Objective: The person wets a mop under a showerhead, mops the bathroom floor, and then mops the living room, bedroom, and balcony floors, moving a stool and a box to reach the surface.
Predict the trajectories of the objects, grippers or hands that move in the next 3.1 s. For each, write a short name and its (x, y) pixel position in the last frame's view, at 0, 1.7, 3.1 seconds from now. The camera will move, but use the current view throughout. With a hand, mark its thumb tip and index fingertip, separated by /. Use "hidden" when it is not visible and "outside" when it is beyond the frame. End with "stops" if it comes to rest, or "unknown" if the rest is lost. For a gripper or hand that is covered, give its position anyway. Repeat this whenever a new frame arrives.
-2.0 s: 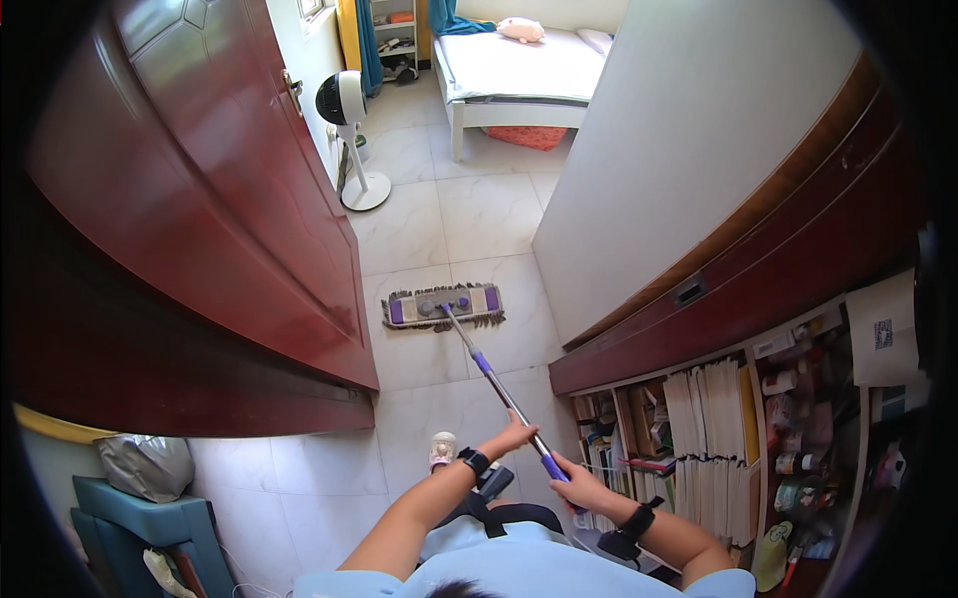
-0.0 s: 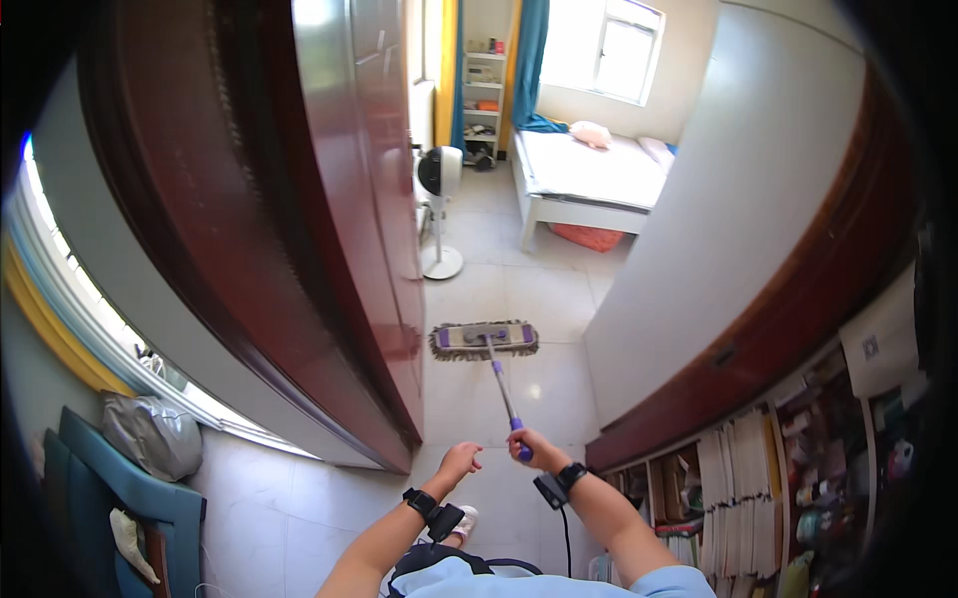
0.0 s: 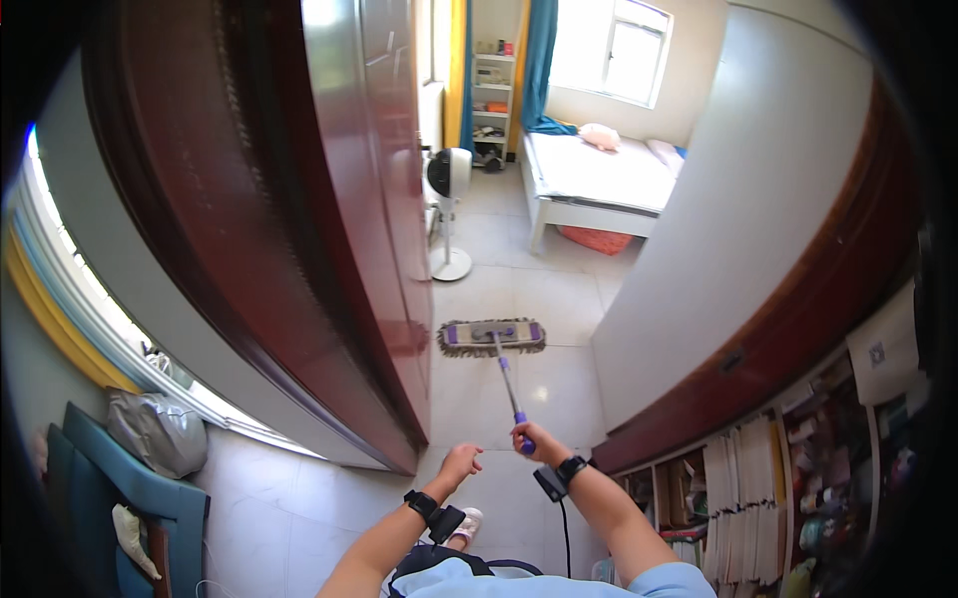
purple flat mop with metal handle: (504, 363) (547, 395) outside
left hand: (475, 447)/(485, 450) (514, 488)/(518, 483) outside
right hand: (512, 430)/(517, 430) (553, 486)/(565, 469) outside

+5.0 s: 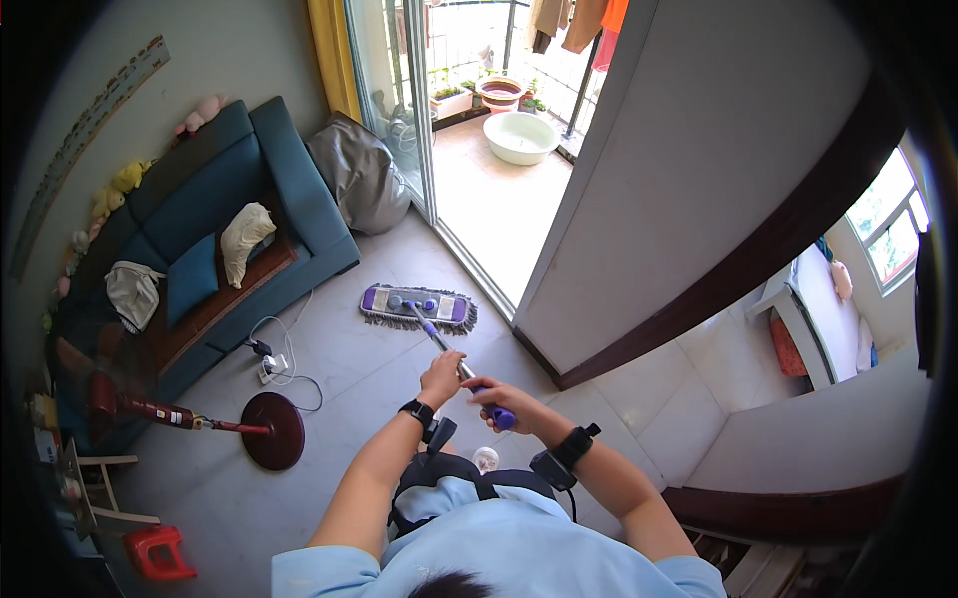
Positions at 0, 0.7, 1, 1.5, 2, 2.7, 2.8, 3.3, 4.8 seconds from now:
purple flat mop with metal handle: (430, 329) (437, 243) (420, 223) (464, 156) (522, 134) (531, 105) (529, 101) (501, 93) (493, 78)
left hand: (466, 372)/(462, 353) (447, 263)/(445, 252) (435, 258)/(432, 250) (478, 203)/(481, 201) (530, 169)/(534, 161) (538, 141)/(538, 142) (537, 137)/(536, 138) (502, 124)/(501, 122) (502, 114)/(502, 112)
right hand: (475, 400)/(464, 383) (440, 220)/(450, 210) (427, 166)/(436, 173) (484, 86)/(494, 85) (517, 100)/(525, 102) (525, 68)/(529, 70) (523, 64)/(527, 66) (507, 66)/(511, 67) (504, 62)/(509, 61)

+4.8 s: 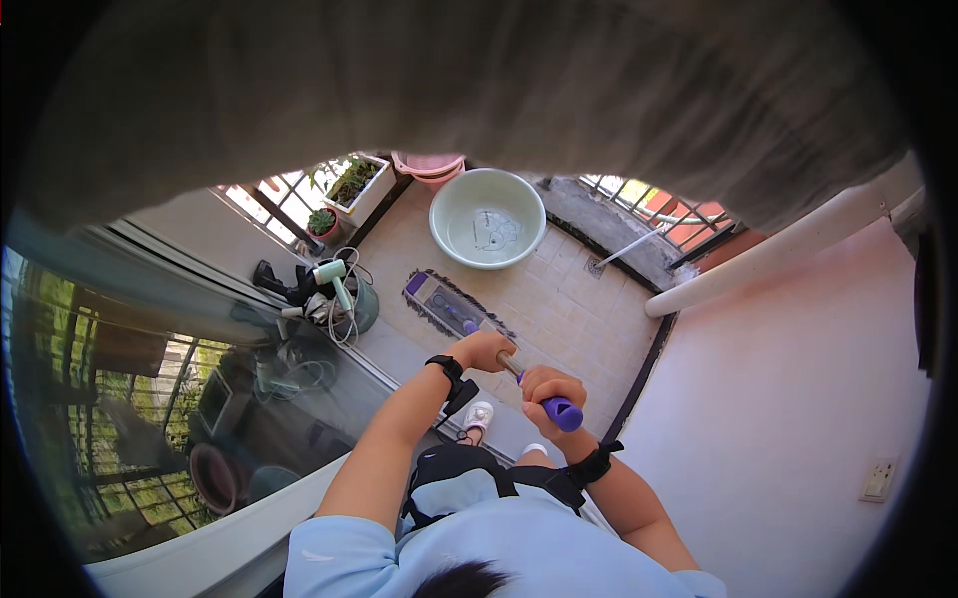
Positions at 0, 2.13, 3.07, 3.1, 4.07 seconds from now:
purple flat mop with metal handle: (473, 329) (442, 316) (533, 384) (528, 379) (519, 392)
left hand: (504, 364)/(501, 355) (471, 384)/(476, 386) (586, 422)/(580, 433) (582, 414)/(576, 425) (537, 431)/(533, 443)
right hand: (525, 403)/(538, 403) (509, 410)/(517, 407) (634, 488)/(627, 453) (632, 480)/(623, 447) (575, 515)/(573, 484)

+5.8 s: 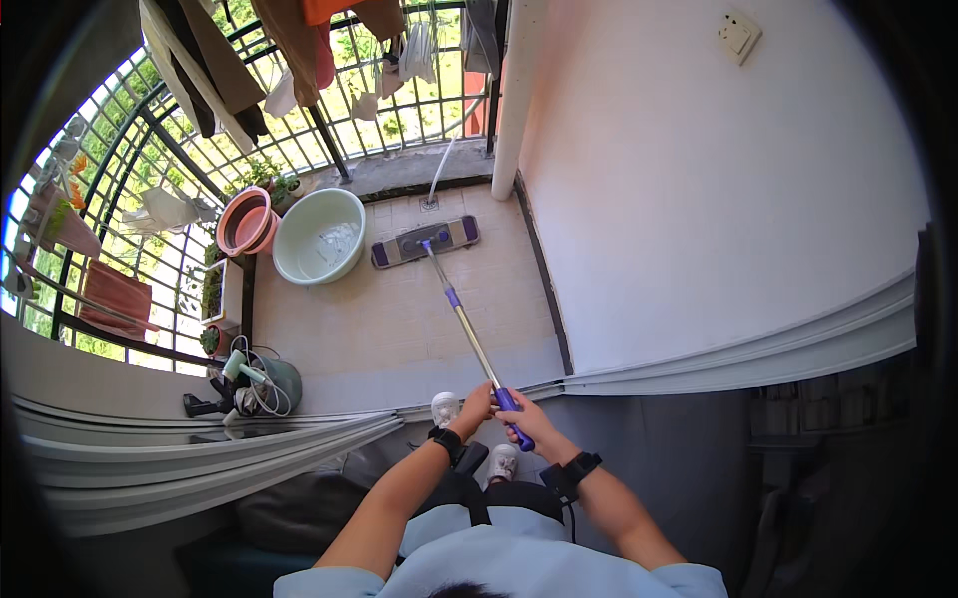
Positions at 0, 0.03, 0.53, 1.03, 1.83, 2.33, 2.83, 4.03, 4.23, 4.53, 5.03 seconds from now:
purple flat mop with metal handle: (452, 298) (457, 305) (509, 387) (448, 268) (551, 420) (516, 312) (514, 306) (500, 270) (516, 316) (543, 383) (515, 299)
left hand: (487, 381)/(495, 388) (498, 385)/(506, 395) (568, 451)/(559, 468) (468, 377)/(472, 372) (581, 506)/(579, 492) (540, 403)/(528, 387) (538, 398)/(535, 402) (531, 361)/(529, 374) (560, 409)/(560, 418) (607, 483)/(601, 495) (566, 380)/(564, 395)
right hand: (500, 414)/(507, 386) (508, 425)/(514, 397) (590, 513)/(587, 502) (498, 356)/(501, 347) (626, 551)/(622, 536) (568, 414)/(566, 402) (544, 406)/(541, 401) (528, 370)/(521, 365) (560, 423)/(554, 415) (606, 503)/(601, 490) (561, 400)/(558, 390)

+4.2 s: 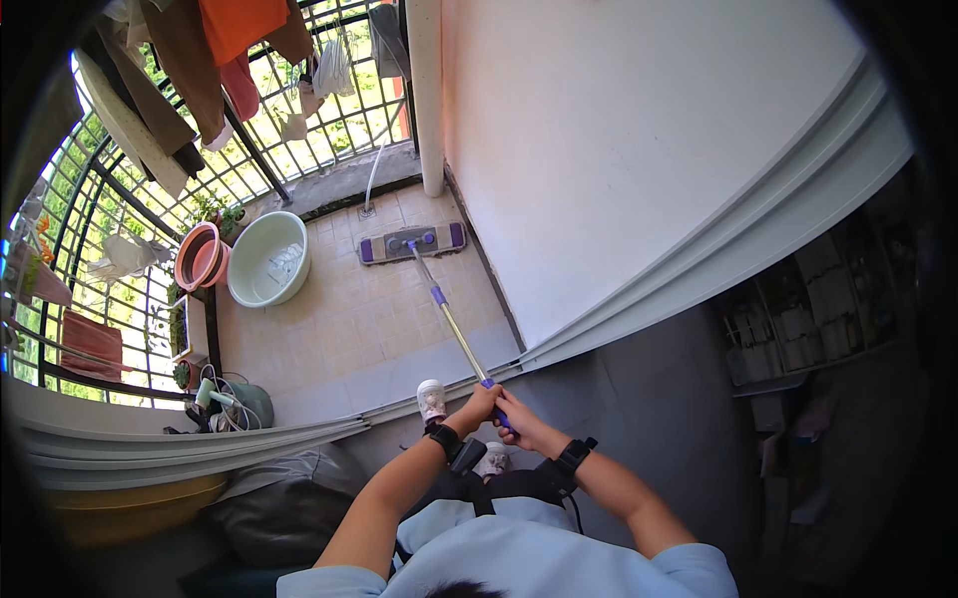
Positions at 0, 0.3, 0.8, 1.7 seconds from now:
purple flat mop with metal handle: (437, 296) (473, 357) (434, 281) (467, 365)
left hand: (500, 383)/(503, 392) (562, 451)/(559, 465) (501, 352)/(502, 368) (559, 444)/(551, 460)
right hand: (497, 395)/(491, 388) (561, 471)/(556, 459) (494, 372)/(492, 363) (557, 489)/(557, 451)

